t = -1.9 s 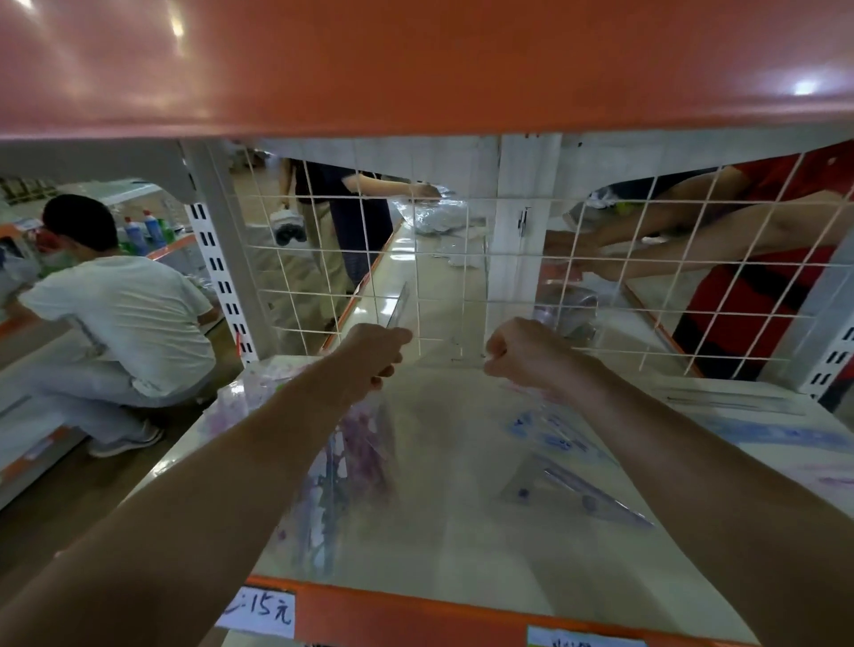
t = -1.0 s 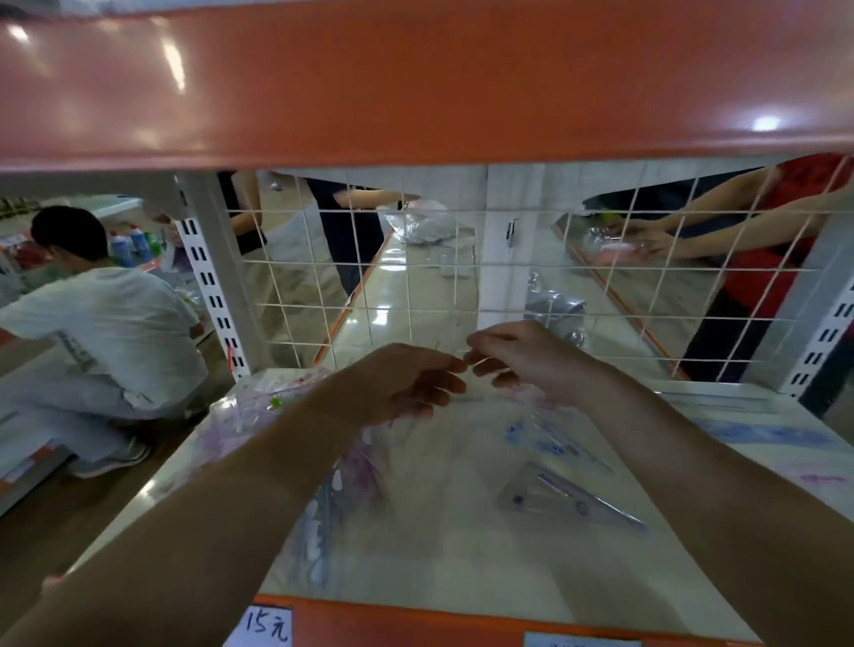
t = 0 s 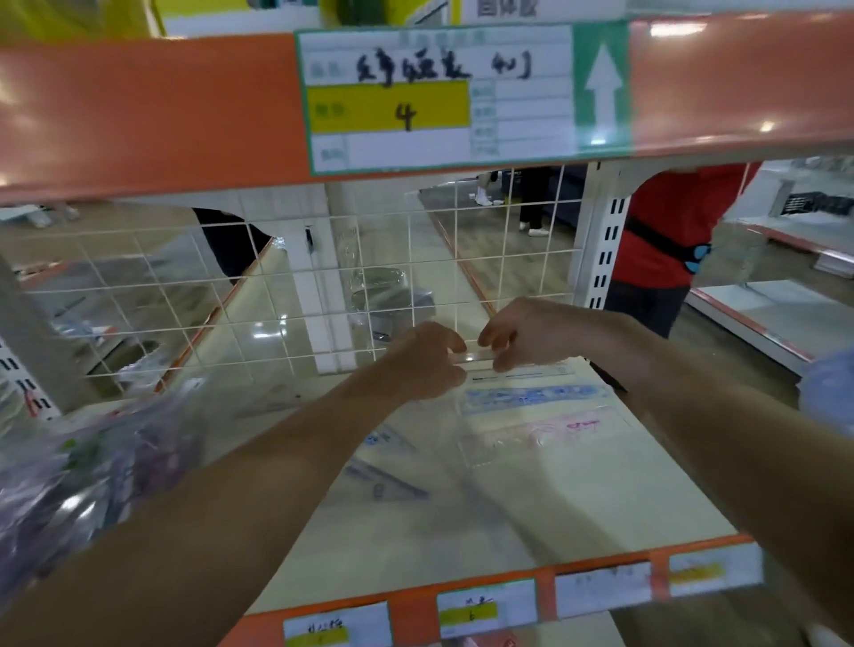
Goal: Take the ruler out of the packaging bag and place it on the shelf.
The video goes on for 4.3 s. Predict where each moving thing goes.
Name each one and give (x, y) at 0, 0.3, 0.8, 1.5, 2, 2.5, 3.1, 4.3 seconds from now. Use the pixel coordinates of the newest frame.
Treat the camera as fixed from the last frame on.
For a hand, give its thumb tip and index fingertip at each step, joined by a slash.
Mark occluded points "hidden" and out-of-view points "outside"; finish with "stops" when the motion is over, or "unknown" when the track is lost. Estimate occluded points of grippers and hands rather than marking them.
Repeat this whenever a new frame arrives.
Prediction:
clear straight ruler: (478, 358) (498, 364) (499, 369) stops
blue printed straight ruler: (35, 571) (35, 571) (35, 571) (35, 571) (35, 571) (35, 571) (35, 571) (35, 549)
left hand: (461, 368)/(464, 344) (445, 383)/(439, 354) (449, 386)/(446, 361) (369, 401)/(368, 378) (132, 473)/(133, 444) (35, 519)/(45, 492) (52, 490)/(77, 479) outside/(4, 507)
right hand: (493, 364)/(475, 343) (543, 361)/(522, 344) (543, 360)/(531, 347) (424, 368)/(423, 366) (255, 432)/(253, 432) (146, 477)/(171, 466) (205, 472)/(209, 480) (67, 601)/(67, 615)

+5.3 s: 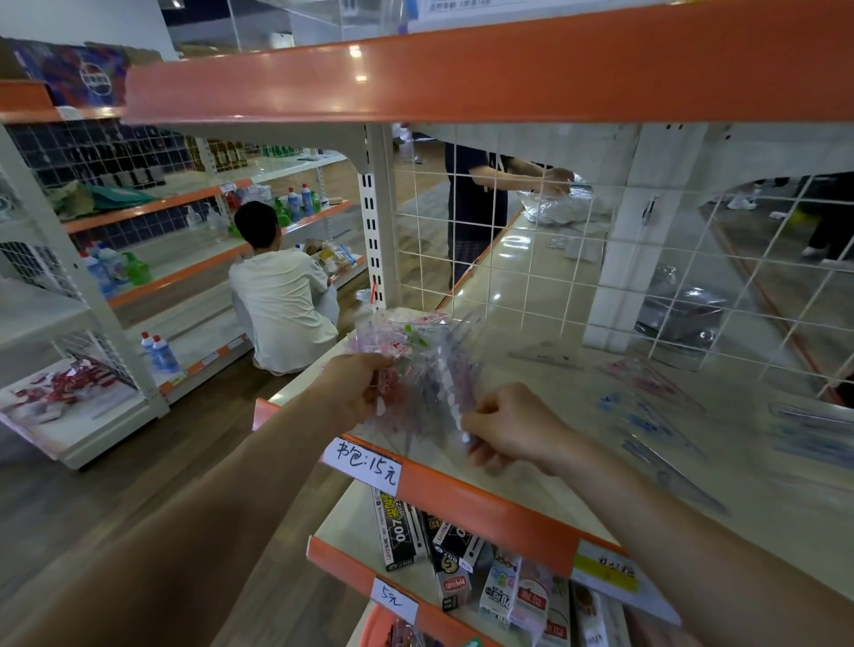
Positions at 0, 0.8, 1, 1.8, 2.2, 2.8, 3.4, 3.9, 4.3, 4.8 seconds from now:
blue printed straight ruler: (450, 387) (549, 338) (599, 358) outside outside outside stops
pink printed set square: (386, 387) (431, 363) (465, 358) (760, 399) (764, 402) (792, 418) (705, 330) (649, 350) (635, 370) (640, 376)
left hand: (394, 365)/(400, 368) (443, 313)/(477, 338) (474, 314)/(511, 338) (811, 359)/(827, 390) (762, 373)/(779, 388) (783, 386)/(794, 384) (671, 336)/(674, 334) (597, 347)/(604, 346) (575, 349)/(574, 336) (564, 356)/(560, 345)
right hand: (467, 425)/(466, 442) (618, 366)/(613, 360) (673, 377)/(673, 368) outside outside (825, 389)/(812, 391) (718, 350)/(735, 341) (675, 367)/(700, 365) (665, 374)/(672, 367) (664, 382)/(673, 385)

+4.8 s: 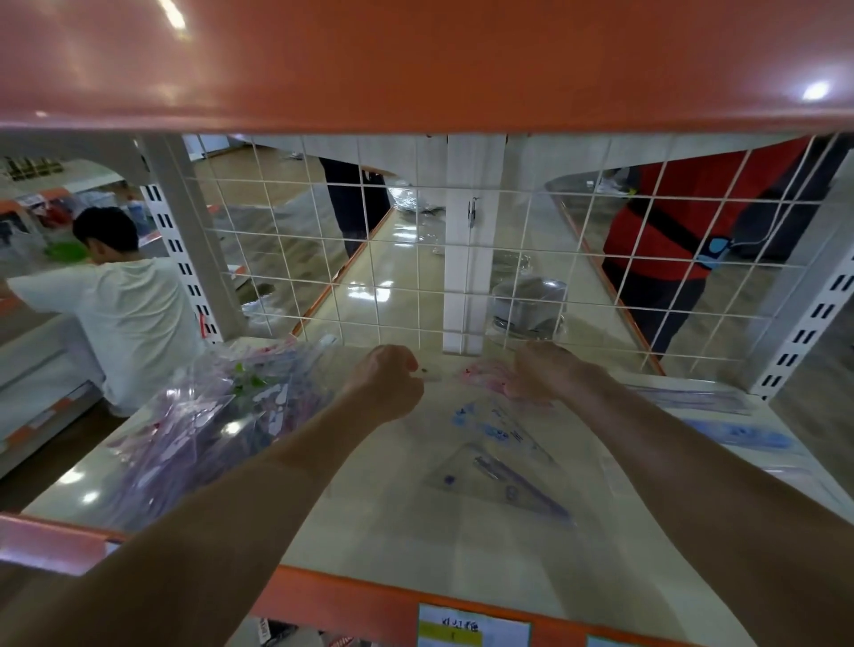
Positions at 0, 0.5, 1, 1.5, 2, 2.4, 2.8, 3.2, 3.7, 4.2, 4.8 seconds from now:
clear straight ruler: hidden hidden hidden hidden (289, 358) (229, 292) (207, 312) (214, 359) (200, 374) (237, 358) (304, 326)
blue printed set square: hidden hidden hidden hidden hidden hidden hidden hidden (269, 410) (288, 403) (387, 330)
left hand: (415, 374)/(413, 361) (369, 381)/(372, 364) (227, 404)/(238, 387) (204, 403)/(216, 389) (209, 403)/(215, 393) (213, 395)/(222, 383) (246, 369)/(240, 352) (195, 415)/(212, 407) (179, 426)/(206, 413) (232, 412)/(240, 414) (326, 367)/(329, 374)
right hand: (513, 383)/(524, 383) (419, 374)/(430, 378) (332, 373)/(317, 366) (290, 361)/(309, 352) (302, 376)/(304, 372) (245, 331)/(244, 325) (214, 362)/(218, 370) (275, 427)/(286, 418) (257, 453)/(274, 440) (308, 431)/(313, 437) (421, 357)/(419, 355)

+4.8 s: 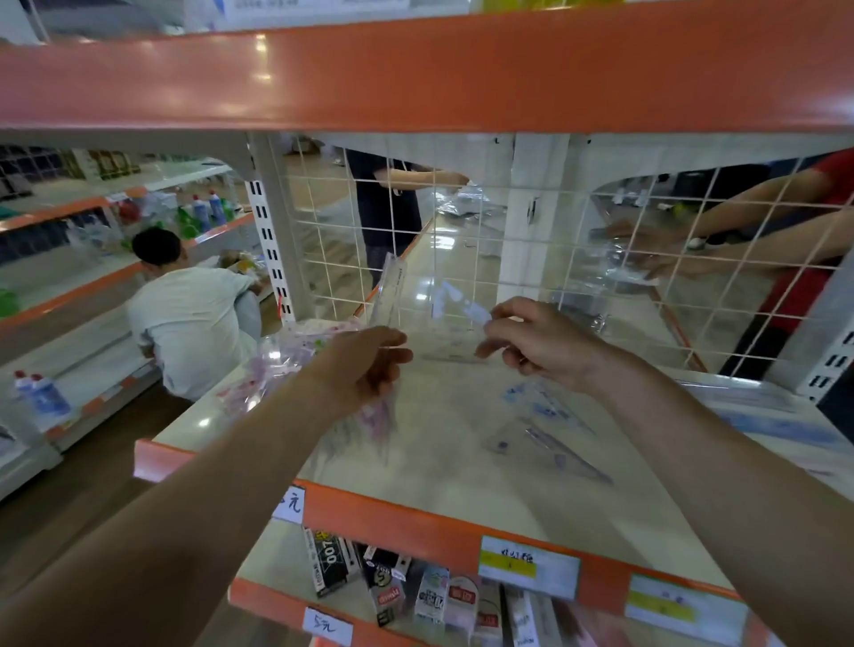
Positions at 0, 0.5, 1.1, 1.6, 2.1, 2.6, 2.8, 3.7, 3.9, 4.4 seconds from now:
clear straight ruler: (386, 300) (447, 308) (489, 307) (502, 332) (504, 336) (547, 359) (579, 367) (711, 392) (715, 390) (693, 388)
blue printed set square: (456, 307) (501, 365) (523, 361) (537, 394) (533, 399) (547, 405) stops
left hand: (401, 337)/(405, 343) (467, 369)/(467, 355) (488, 357)/(496, 350) (492, 344)/(482, 362) (492, 351)/(477, 366) (522, 372)/(523, 347) (539, 378)/(544, 354) (648, 388)/(640, 360) (633, 387)/(624, 361) (619, 381)/(610, 365)
right hand: (485, 332)/(484, 330) (525, 385)/(520, 355) (560, 375)/(564, 370) (574, 406)/(598, 410) (571, 406)/(593, 408) (593, 350)/(584, 345) (639, 364)/(631, 348) (776, 401)/(753, 395) (792, 397)/(767, 392) (775, 389)/(743, 370)

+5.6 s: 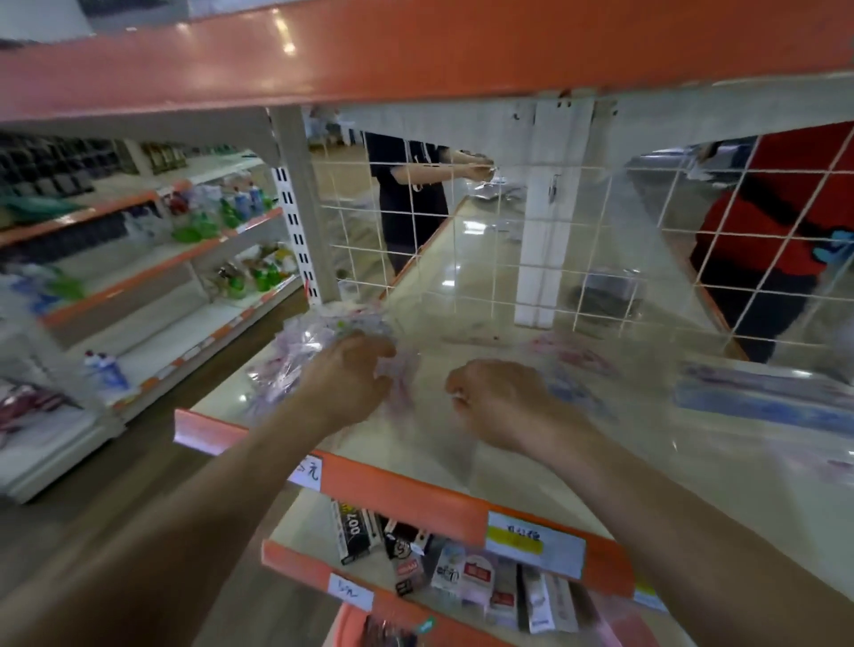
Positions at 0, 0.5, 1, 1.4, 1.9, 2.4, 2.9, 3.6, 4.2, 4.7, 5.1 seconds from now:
bunch of pink set squares: hidden (384, 377) (384, 377) (384, 377) (384, 378) (385, 388) (384, 387) (367, 375) (406, 346) (431, 349) (419, 354)
left hand: (386, 374)/(392, 351) (358, 395)/(364, 370) (353, 388)/(356, 368) (356, 386)/(361, 369) (368, 374)/(372, 367) (373, 375)/(371, 367) (374, 380)/(377, 365) (358, 352)/(352, 349) (405, 334)/(411, 332) (430, 330)/(438, 332) (419, 331)/(428, 333)
right hand: (454, 390)/(453, 397) (364, 403)/(400, 384) (386, 407)/(392, 389) (385, 406)/(392, 392) (379, 398)/(379, 385) (378, 412)/(379, 401) (382, 396)/(384, 389) (380, 406)/(367, 387) (439, 369)/(432, 391) (470, 359)/(471, 345) (472, 368)/(473, 345)

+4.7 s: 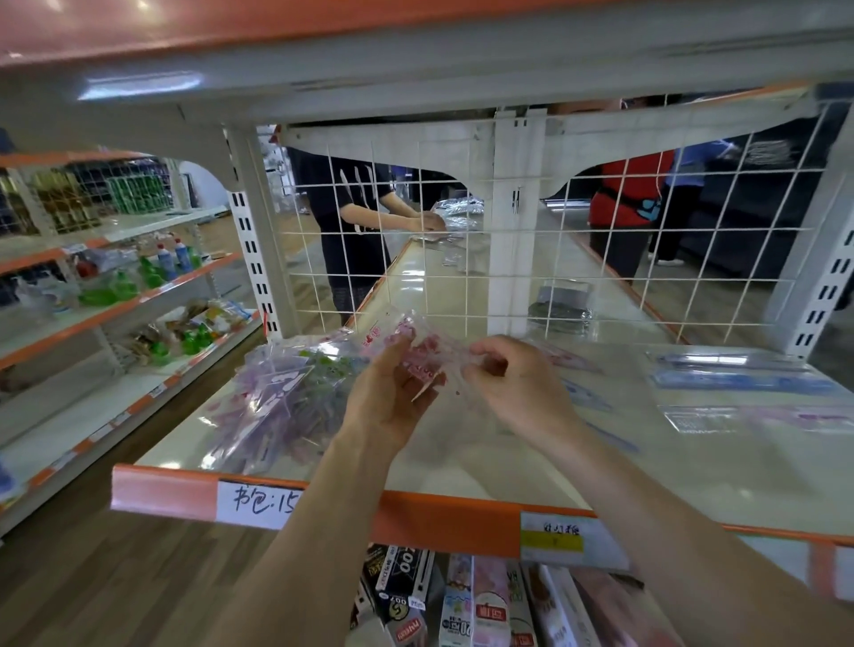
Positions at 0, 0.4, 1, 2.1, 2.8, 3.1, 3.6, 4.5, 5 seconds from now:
bunch of pink set squares: (422, 358) (408, 365) (427, 356) (426, 347) (439, 343) (438, 341) (465, 343) (473, 343) (466, 338)
pink printed set square: (456, 363) (457, 364) (519, 329) (561, 306) (562, 337) (557, 346) stops
pink printed set square: hidden hidden hidden hidden hidden hidden (488, 348) (520, 326) (546, 328)
left hand: (421, 335)/(428, 338) (408, 338)/(417, 339) (436, 334)/(437, 335) (436, 324)/(432, 324) (451, 319)/(448, 318) (446, 318)/(444, 316) (470, 317)/(474, 320) (474, 324)/(474, 328) (459, 314)/(458, 312)
right hand: (467, 359)/(464, 346) (469, 369)/(464, 348) (542, 327)/(543, 327) (589, 312)/(589, 303) (588, 342)/(585, 341) (586, 351)/(592, 363) (502, 345)/(505, 359) (545, 333)/(546, 329) (588, 341)/(586, 344)

